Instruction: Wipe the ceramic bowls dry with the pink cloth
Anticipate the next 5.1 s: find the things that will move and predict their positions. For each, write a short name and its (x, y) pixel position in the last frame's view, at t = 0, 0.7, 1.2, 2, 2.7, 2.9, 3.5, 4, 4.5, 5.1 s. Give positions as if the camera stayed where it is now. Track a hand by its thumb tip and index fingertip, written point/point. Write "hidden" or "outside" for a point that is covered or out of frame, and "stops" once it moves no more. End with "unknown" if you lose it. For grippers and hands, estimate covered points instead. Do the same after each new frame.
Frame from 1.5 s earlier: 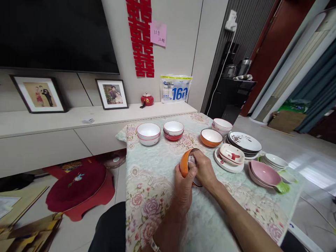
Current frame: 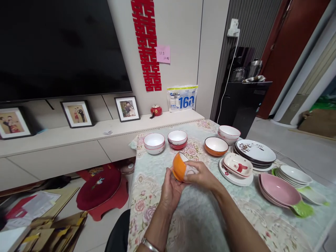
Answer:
orange ceramic bowl: (181, 167) (193, 171) (182, 172) (178, 170) (188, 168) (193, 174) (182, 175) (185, 169) (190, 169) (195, 177)
pink cloth: (191, 170) (205, 154) (188, 167) (182, 162) (204, 165) (207, 162) (185, 167) (195, 162) (204, 163) (207, 163)
left hand: (171, 166)/(178, 163) (184, 170)/(183, 170) (186, 171)/(182, 174) (180, 168)/(178, 173) (174, 165)/(178, 162) (180, 168)/(181, 172) (187, 172)/(184, 177) (180, 168)/(179, 174) (179, 168)/(181, 169) (187, 173)/(186, 176)
right hand: (184, 179)/(179, 171) (202, 153)/(202, 148) (184, 165)/(181, 161) (180, 168)/(176, 163) (200, 152)/(195, 157) (203, 151)/(202, 156) (185, 166)/(181, 162) (192, 158)/(190, 153) (200, 152)/(197, 153) (202, 154)/(201, 156)

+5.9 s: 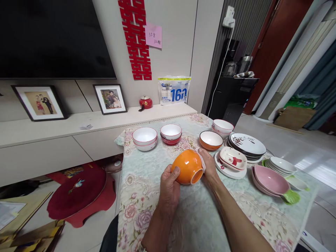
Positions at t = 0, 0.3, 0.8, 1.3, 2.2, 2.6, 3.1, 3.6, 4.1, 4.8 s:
orange ceramic bowl: (187, 167) (180, 168) (186, 165) (192, 174) (180, 174) (188, 168) (194, 172) (177, 168) (181, 163) (192, 155)
pink cloth: (201, 160) (191, 162) (203, 161) (204, 158) (184, 166) (202, 161) (208, 161) (184, 163) (198, 162) (206, 157)
left hand: (180, 166)/(179, 168) (180, 166)/(178, 169) (175, 166)/(177, 161) (186, 171)/(182, 173) (190, 172)/(182, 175) (179, 167)/(179, 167) (182, 168)/(184, 168) (180, 166)/(177, 167) (169, 162)/(172, 157) (178, 163)/(177, 158)
right hand: (199, 148)/(194, 150) (189, 160)/(185, 152) (199, 148)/(193, 151) (199, 150)/(198, 151) (187, 164)/(181, 159) (201, 149)/(195, 149) (205, 148)/(201, 151) (185, 164)/(180, 152) (197, 150)/(193, 149) (203, 150)/(204, 143)

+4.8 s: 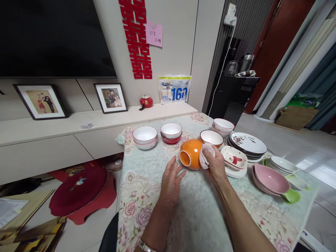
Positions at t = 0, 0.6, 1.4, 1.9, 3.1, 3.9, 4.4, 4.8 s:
orange ceramic bowl: (192, 154) (184, 158) (187, 161) (187, 162) (186, 168) (192, 166) (190, 169) (186, 165)
pink cloth: (206, 155) (185, 175) (186, 162) (193, 169) (188, 159) (204, 155) (201, 155) (194, 163)
left hand: (177, 162)/(177, 157) (177, 162)/(176, 154) (184, 165)/(182, 155) (193, 172)/(178, 154) (194, 173)/(183, 155) (197, 179)/(182, 154) (194, 175)/(182, 158) (189, 171)/(175, 156)
right hand: (203, 149)/(204, 142) (183, 168)/(177, 163) (185, 167)/(179, 164) (187, 164)/(180, 157) (193, 162)/(182, 154) (200, 156)/(198, 148) (200, 158)/(195, 147) (191, 159)/(190, 159)

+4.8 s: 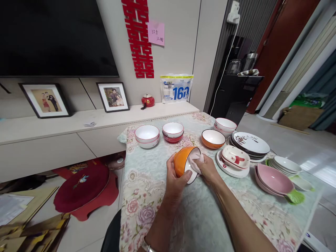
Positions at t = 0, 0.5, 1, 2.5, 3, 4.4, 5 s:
orange ceramic bowl: (187, 164) (190, 170) (181, 161) (208, 131) (216, 132) (214, 135) (214, 135)
pink cloth: (196, 162) (198, 159) (196, 167) (200, 158) (200, 158) (187, 170) (174, 179)
left hand: (191, 170)/(177, 155) (196, 173)/(184, 155) (174, 160)/(170, 150) (180, 160)/(181, 159) (186, 165)/(183, 163) (185, 165)/(183, 161) (187, 169)/(187, 165)
right hand: (193, 159)/(192, 158) (203, 162)/(194, 152) (194, 159)/(193, 165) (211, 140)/(209, 141) (218, 139)/(217, 142) (200, 172)/(194, 169) (177, 136)/(174, 134)

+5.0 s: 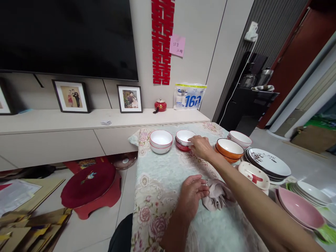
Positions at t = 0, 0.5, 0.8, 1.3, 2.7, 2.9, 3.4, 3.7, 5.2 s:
pink cloth: (217, 195) (217, 195) (217, 195) (217, 195) (214, 183) (221, 182) (216, 181) (221, 173) (226, 171)
white bowl with red floral pattern: (185, 137) (185, 137) (193, 130) (196, 165) hidden (205, 172) (204, 173) (204, 173) (210, 180)
left hand: (203, 182)/(201, 177) (203, 181)/(201, 177) (201, 177)/(199, 175) (193, 171)/(184, 164) unknown
right hand: (192, 146)/(189, 143) (189, 143)/(187, 145) (196, 141)/(193, 142) (202, 180)/(198, 182) (203, 178)/(198, 180) (203, 178)/(197, 172) (212, 181)/(204, 178) (215, 171)/(214, 166) (219, 170)/(215, 163)

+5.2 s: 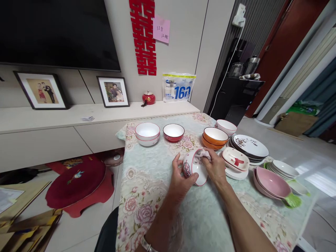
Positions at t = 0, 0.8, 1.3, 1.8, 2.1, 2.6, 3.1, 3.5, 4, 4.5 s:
pink cloth: (203, 155) (197, 160) (196, 160) (196, 162) (201, 160) (196, 161) (199, 161) (195, 164) (198, 156) (191, 170)
white bowl with red floral pattern: (195, 167) (188, 165) (188, 169) (187, 166) (191, 169) (187, 166) (189, 170) (185, 164) (185, 163) (189, 161)
left hand: (197, 173)/(180, 155) (189, 166)/(176, 154) (193, 169)/(180, 153) (188, 164)/(174, 153) (194, 169)/(182, 154) (187, 163)/(174, 153) (195, 169)/(182, 154) (182, 160)/(172, 153) (177, 158)/(173, 153) (188, 164)/(179, 154)
right hand: (204, 157)/(201, 151) (198, 159)/(196, 158) (203, 163)/(193, 154) (198, 160)/(194, 159) (206, 162)/(197, 153) (196, 160)/(192, 160) (204, 163)/(196, 153) (195, 160)/(191, 162) (204, 158)/(201, 146) (188, 167)/(180, 164)

